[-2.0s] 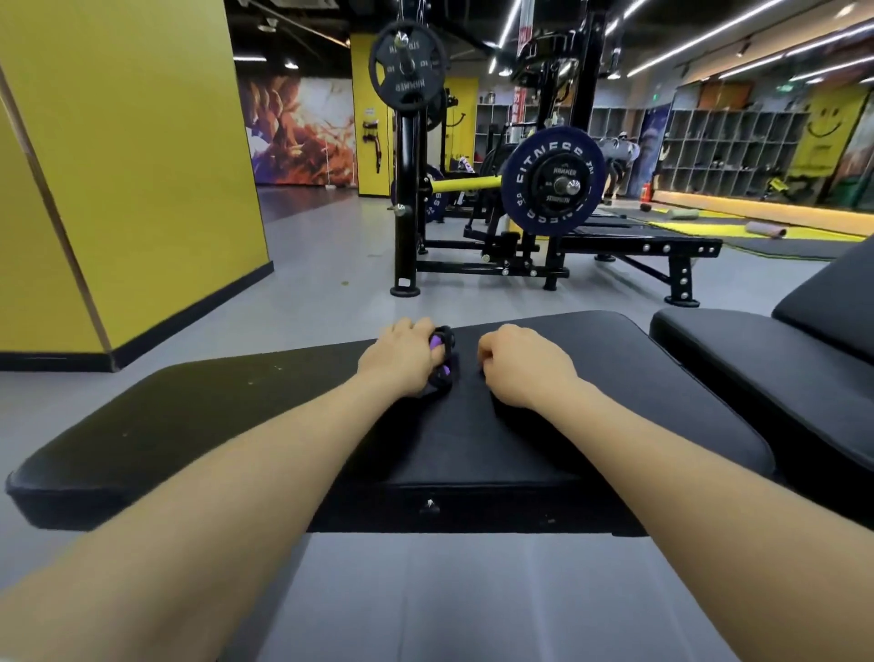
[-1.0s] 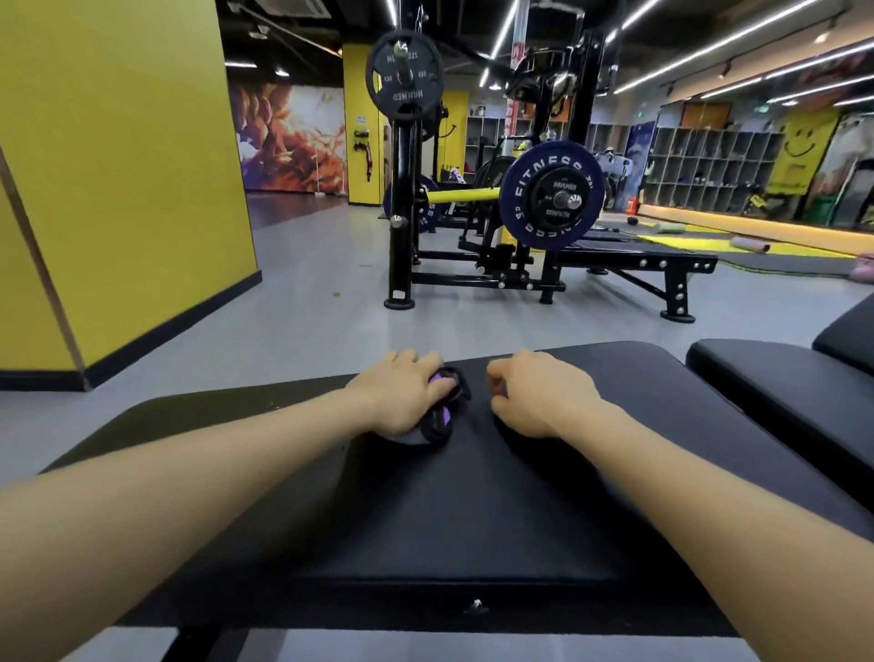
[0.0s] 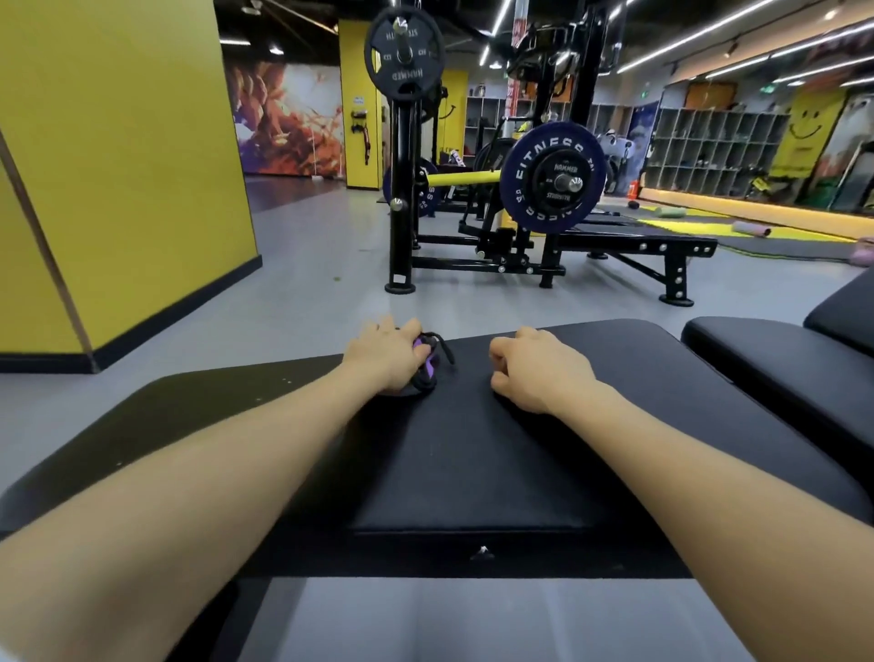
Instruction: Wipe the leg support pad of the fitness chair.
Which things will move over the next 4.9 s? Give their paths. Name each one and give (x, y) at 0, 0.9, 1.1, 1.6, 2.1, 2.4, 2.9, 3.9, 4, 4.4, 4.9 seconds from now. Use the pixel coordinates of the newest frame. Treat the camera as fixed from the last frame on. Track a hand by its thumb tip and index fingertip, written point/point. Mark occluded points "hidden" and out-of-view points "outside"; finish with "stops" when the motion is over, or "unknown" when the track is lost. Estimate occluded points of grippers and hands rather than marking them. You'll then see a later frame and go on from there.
gray and purple cleaning cloth: (425, 364) (486, 454) (473, 394) (542, 464) (372, 484) (506, 470) (451, 469) (365, 451) (362, 450) (383, 371) (381, 354)
left hand: (426, 343)/(408, 340) (504, 419)/(484, 401) (475, 366)/(453, 359) (563, 425)/(533, 411) (390, 448)/(370, 438) (513, 430)/(488, 416) (444, 430)/(419, 418) (292, 410)/(286, 397) (297, 405)/(291, 393) (294, 406)/(290, 399) (295, 407)/(289, 401)
right hand: (497, 367)/(494, 363) (568, 401)/(542, 393) (596, 415)/(569, 405) (634, 424)/(603, 411) (585, 431)/(555, 417) (587, 425)/(565, 408) (580, 423)/(557, 407) (340, 476)/(357, 421) (343, 465)/(352, 422) (371, 381)/(386, 356) (370, 353)/(384, 338)

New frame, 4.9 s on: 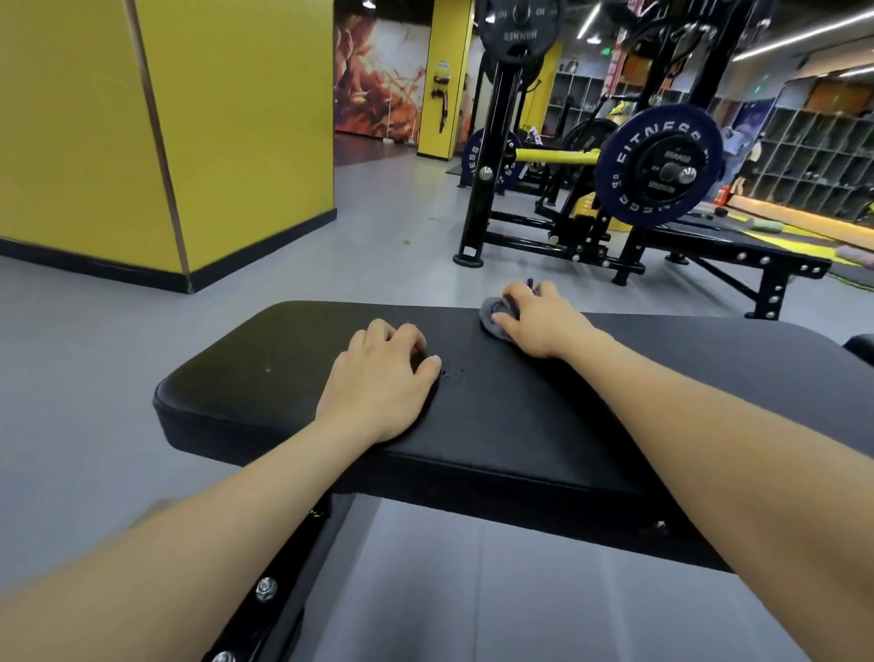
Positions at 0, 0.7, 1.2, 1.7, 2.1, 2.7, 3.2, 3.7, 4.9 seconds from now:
gray and purple cleaning cloth: (501, 314) (496, 314) (518, 363) (487, 360) (527, 314) (458, 306) (443, 300) (424, 348) (390, 324)
left hand: (436, 348)/(423, 342) (436, 349)/(423, 342) (435, 351)/(421, 341) (434, 350)/(422, 341) (434, 348)/(422, 339) (437, 349)/(422, 340) (433, 349)/(418, 341) (351, 339)/(348, 332) (355, 340)/(349, 332)
right hand: (493, 311)/(504, 299) (495, 317)/(496, 300) (525, 381)/(514, 348) (486, 376)/(488, 340) (520, 319)/(529, 302) (458, 317)/(460, 299) (438, 302)/(444, 287) (429, 356)/(424, 332) (390, 333)/(394, 315)

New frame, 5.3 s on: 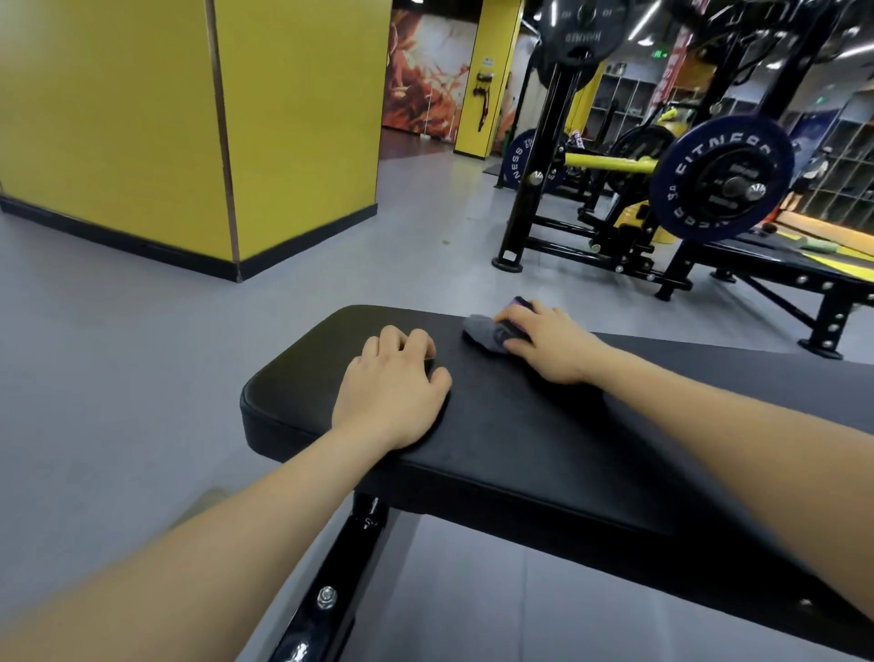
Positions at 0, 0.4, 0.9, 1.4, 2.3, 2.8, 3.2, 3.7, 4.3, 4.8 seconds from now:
gray and purple cleaning cloth: (494, 329) (475, 317) (482, 367) (481, 402) (474, 364) (441, 416) (436, 446) (390, 441) (395, 393) (448, 329)
left hand: (441, 356)/(431, 348) (431, 348)/(428, 349) (427, 347)/(424, 351) (424, 355)/(427, 350) (422, 361)/(426, 348) (408, 356)/(419, 345) (341, 375)/(343, 364) stops
right hand: (505, 334)/(499, 313) (470, 328)/(469, 310) (485, 381)/(476, 349) (489, 420)/(464, 389) (471, 374)/(474, 357) (441, 441)/(426, 391) (442, 475)/(417, 435) (400, 468)/(378, 427) (397, 408)/(395, 377) (440, 338)/(447, 319)

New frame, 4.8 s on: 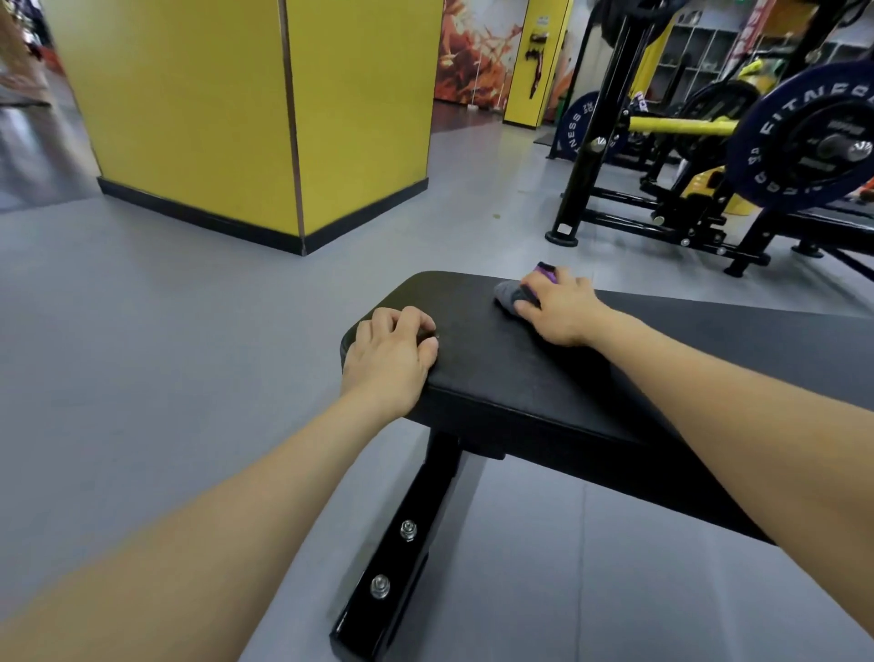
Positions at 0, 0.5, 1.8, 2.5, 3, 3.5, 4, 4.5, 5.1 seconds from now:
gray and purple cleaning cloth: (522, 292) (517, 291) (462, 268) (416, 261) (452, 281) (449, 316) (428, 272) (409, 281) (404, 271)
left hand: (428, 330)/(425, 320) (429, 332)/(429, 323) (463, 308)/(449, 286) (463, 308)/(448, 286) (461, 309)/(441, 289) (402, 286)/(406, 275) (355, 325)/(357, 319) stops
right hand: (514, 299)/(520, 283) (515, 294)/(520, 279) (458, 272)/(460, 259) (410, 269)/(407, 257) (449, 287)/(440, 271) (449, 328)/(435, 307) (423, 280)/(424, 267) (407, 287)/(406, 271) (401, 277)/(402, 264)

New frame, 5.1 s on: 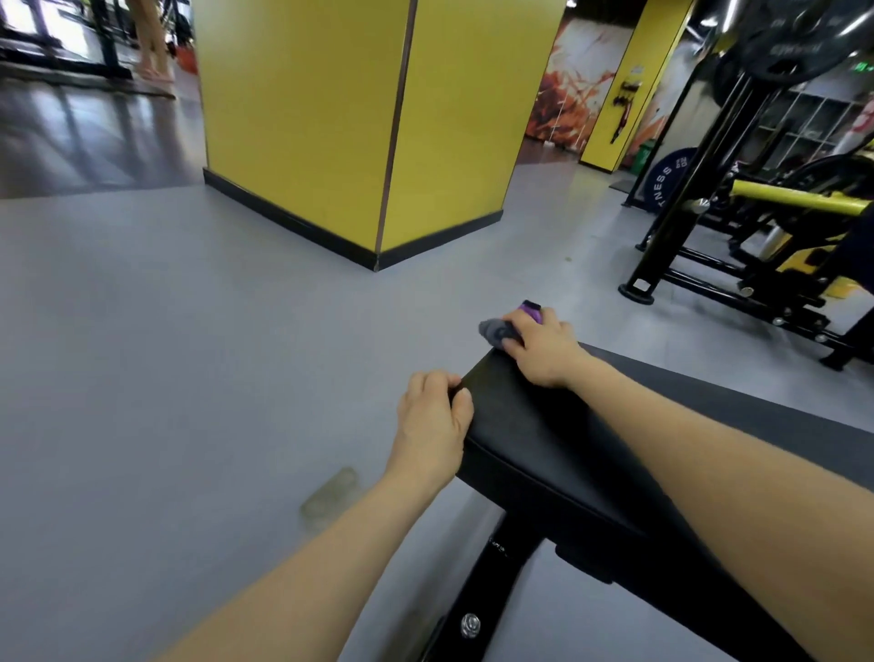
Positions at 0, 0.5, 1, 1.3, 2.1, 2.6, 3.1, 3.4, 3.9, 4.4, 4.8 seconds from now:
gray and purple cleaning cloth: (507, 326) (464, 406) (577, 527) (520, 497) outside hidden hidden hidden hidden hidden outside
left hand: (460, 384)/(457, 378) (420, 427)/(438, 408) (426, 472)/(460, 409) (447, 489)/(463, 417) outside outside outside outside outside outside outside
right hand: (503, 333)/(503, 316) (470, 418)/(452, 391) (617, 553)/(556, 502) (549, 510)/(508, 453) outside unknown

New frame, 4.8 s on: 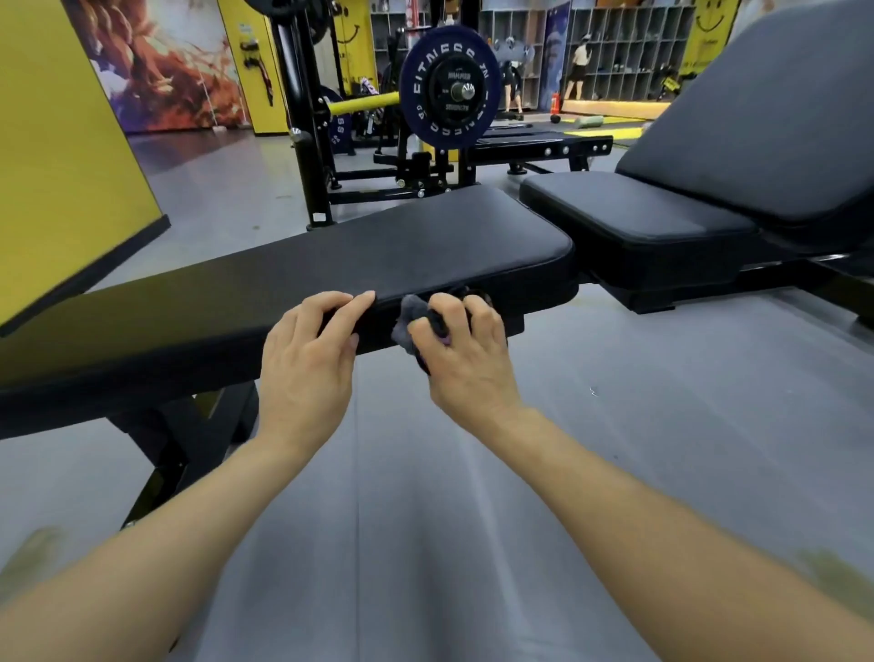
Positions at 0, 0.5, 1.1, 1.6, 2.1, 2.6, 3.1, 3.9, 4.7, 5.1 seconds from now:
gray and purple cleaning cloth: (423, 325) (436, 321) (564, 300) (581, 359) (444, 329) (412, 337) (394, 339) (414, 330) (436, 326) (285, 330)
left hand: (346, 339)/(358, 292) (350, 336)/(360, 293) (360, 328)/(369, 289) (357, 329)/(369, 289) (348, 340)/(359, 293) (316, 360)/(327, 305) (296, 370)/(311, 309) (294, 372)/(310, 311) (253, 381)/(257, 325) (189, 396)/(192, 337)
right hand: (443, 340)/(428, 324) (447, 338)/(440, 317) (583, 269)/(590, 269) (591, 318)/(588, 318) (443, 350)/(434, 328) (418, 341)/(405, 326) (406, 347)/(387, 331) (421, 340)/(411, 321) (435, 304)/(447, 291) (278, 350)/(280, 332)

